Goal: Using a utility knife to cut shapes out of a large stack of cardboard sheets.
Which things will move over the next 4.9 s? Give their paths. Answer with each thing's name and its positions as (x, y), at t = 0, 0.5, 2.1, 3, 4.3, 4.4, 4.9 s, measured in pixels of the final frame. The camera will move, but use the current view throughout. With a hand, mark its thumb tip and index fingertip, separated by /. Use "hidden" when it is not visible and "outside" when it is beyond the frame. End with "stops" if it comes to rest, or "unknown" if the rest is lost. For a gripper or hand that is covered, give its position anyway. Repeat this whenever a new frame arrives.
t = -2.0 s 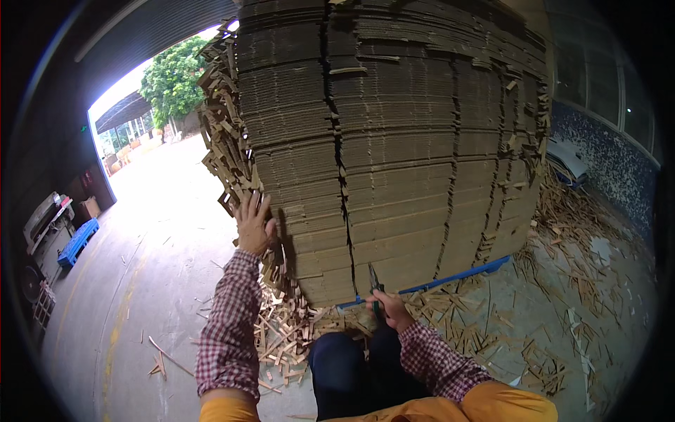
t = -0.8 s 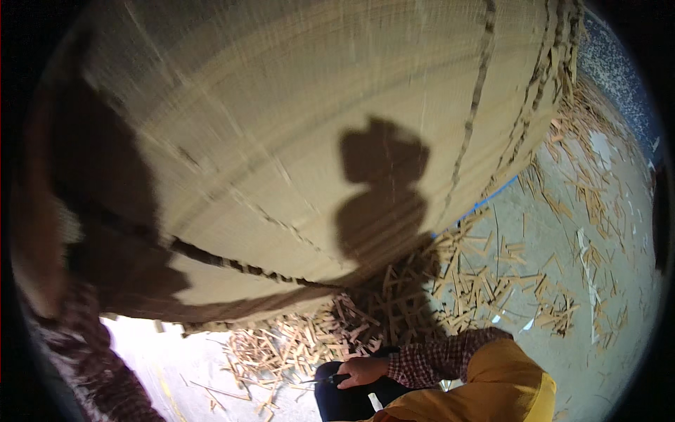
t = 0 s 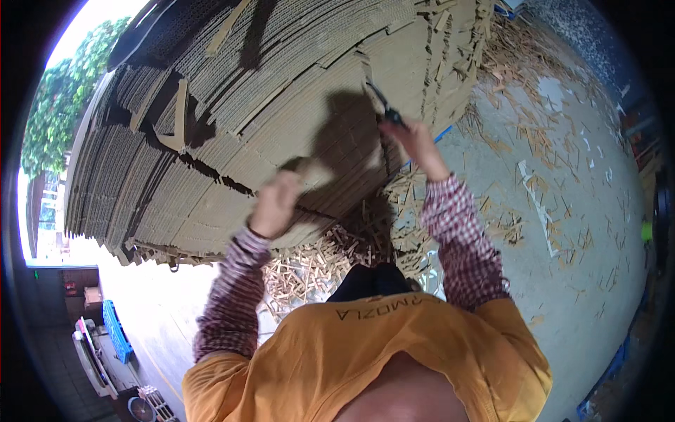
green-handled long-nose pliers: (388, 110) (379, 65) (445, 178) (402, 85) (411, 129) (431, 157) (372, 51)
left hand: (296, 185)/(296, 181) (386, 86)/(380, 64) (384, 159)/(393, 157) (383, 107)/(379, 89) (428, 127)/(418, 110) (406, 141)/(391, 126) (344, 101)/(349, 90)
right hand: (385, 124)/(384, 129) (384, 85)/(385, 96) (446, 181)/(455, 191) (414, 102)/(413, 110) (419, 136)/(409, 132) (434, 153)/(430, 155) (381, 69)/(382, 77)

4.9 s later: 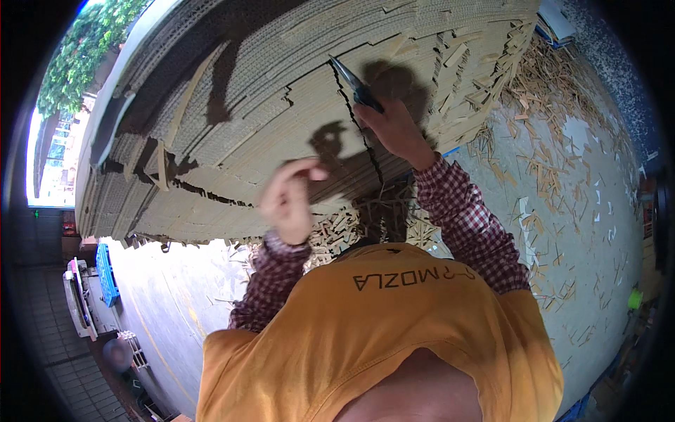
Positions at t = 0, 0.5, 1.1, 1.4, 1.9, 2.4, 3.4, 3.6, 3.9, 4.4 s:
green-handled long-nose pliers: (360, 91) (400, 113) (410, 203) (368, 71) (402, 147) (418, 191) (372, 53) (379, 159) (394, 81) (403, 195)
right hand: (361, 115)/(366, 118) (400, 134)/(404, 137) (405, 209)/(400, 200) (371, 94)/(382, 102) (399, 165)/(401, 166) (412, 193)/(414, 194) (371, 77)/(374, 87) (382, 173)/(384, 171) (402, 100)/(400, 111) (404, 204)/(399, 199)

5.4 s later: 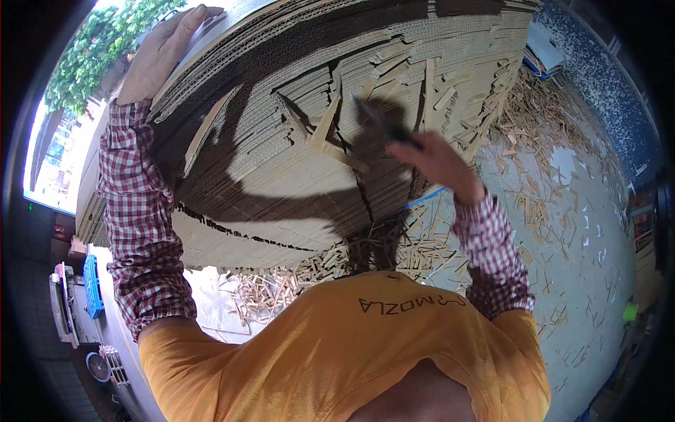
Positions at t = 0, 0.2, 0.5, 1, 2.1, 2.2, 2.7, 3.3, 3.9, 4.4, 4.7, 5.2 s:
green-handled long-nose pliers: (393, 130) (371, 92) (400, 215) (380, 220) (417, 222) (418, 225) (397, 84) (386, 186) (385, 62) (404, 60) (396, 216) (388, 53)
left hand: (199, 15)/(216, 12) (205, 11)/(223, 9) (202, 11)/(218, 11) (207, 13)/(219, 13) (256, 70)/(254, 11) (266, 75)/(265, 10) (240, 28)/outside (245, 14)/outside (241, 8)/outside (235, 6)/outside (234, 5)/outside (234, 7)/(243, 3)
right hand: (392, 156)/(393, 163) (372, 115)/(375, 125) (400, 216)/(399, 217) (383, 224)/(384, 221) (420, 229)/(423, 232) (418, 235)/(422, 239) (397, 102)/(393, 122) (378, 199)/(381, 188) (385, 78)/(388, 98) (409, 72)/(421, 97) (399, 224)/(404, 222) (381, 85)/(388, 103)

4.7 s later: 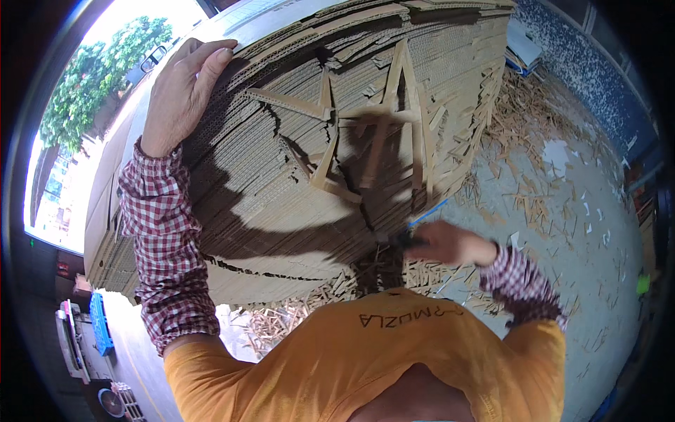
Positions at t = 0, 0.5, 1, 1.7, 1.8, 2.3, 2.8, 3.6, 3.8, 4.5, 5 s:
green-handled long-nose pliers: (403, 241) (380, 88) (399, 97) (375, 82) (368, 73) (421, 223) (364, 74) (375, 105) (343, 83) (375, 7) outside
left hand: (227, 50)/(229, 42) (227, 53)/(233, 45) (260, 54)/(258, 31) (299, 23)/(291, 7) (281, 13)/(273, 13) (315, 39)/(311, 1) (274, 26)/outside (271, 42)/(285, 5) (282, 38)/(297, 0) (288, 96)/(285, 90) (312, 254)/(271, 224)
right hand: (407, 248)/(411, 245) (378, 121)/(385, 136) (398, 116)/(407, 139) (369, 94)/(381, 109) (359, 90)/(378, 109) (424, 236)/(415, 223) (355, 82)/(369, 101) (380, 130)/(394, 146) (343, 106)/(359, 122) (368, 25)/(369, 20) (298, 9)/outside

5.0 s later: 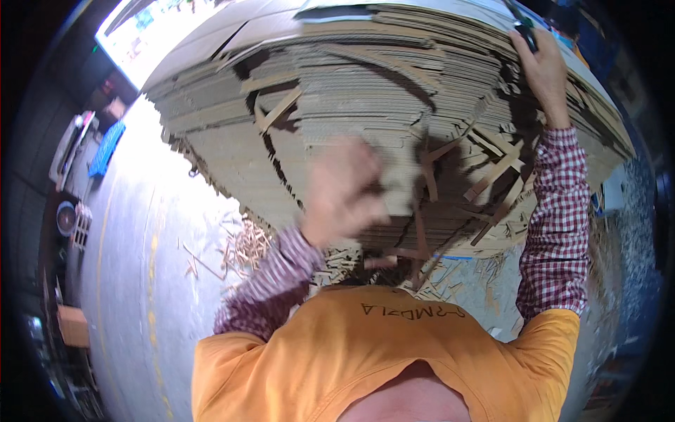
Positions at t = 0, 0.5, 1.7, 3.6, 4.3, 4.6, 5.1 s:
green-handled long-nose pliers: (522, 23) (521, 123) (382, 239) (390, 208) (410, 156) (375, 238) (405, 164)
left hand: (386, 209)/(378, 158) (340, 188)/(350, 180) (397, 248)/(402, 241) (404, 216)/(413, 203) (425, 174)/(434, 168) (372, 233)/(380, 219) (327, 183)/(329, 163)
right hand: (513, 32)/(523, 30) (508, 143)/(503, 134) (394, 236)/(391, 234) (394, 226)/(394, 225) (408, 186)/(407, 192) (382, 242)/(383, 241) (393, 184)/(393, 186)

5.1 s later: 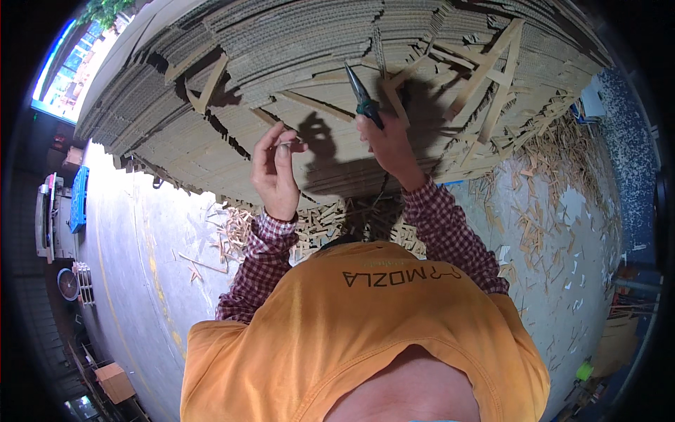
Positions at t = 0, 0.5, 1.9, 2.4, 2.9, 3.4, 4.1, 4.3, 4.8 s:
green-handled long-nose pliers: (365, 102) (380, 109) (377, 95) (372, 147) (339, 185) (388, 97) (395, 100) (372, 116) (386, 81)
left hand: (285, 147)/(281, 126) (300, 123)/(290, 102) (297, 100)/(297, 82) (306, 119)/(306, 94) (309, 127)/(310, 96) (303, 113)/(303, 99) (319, 114)/(317, 91) (313, 107)/(312, 83) (316, 102)/(313, 78)
right hand: (358, 126)/(359, 128) (378, 131)/(374, 139) (371, 104)/(364, 121) (369, 168)/(371, 173) (346, 181)/(348, 176) (384, 118)/(386, 131) (385, 120)/(391, 135) (362, 135)/(365, 147) (379, 94)/(371, 109)

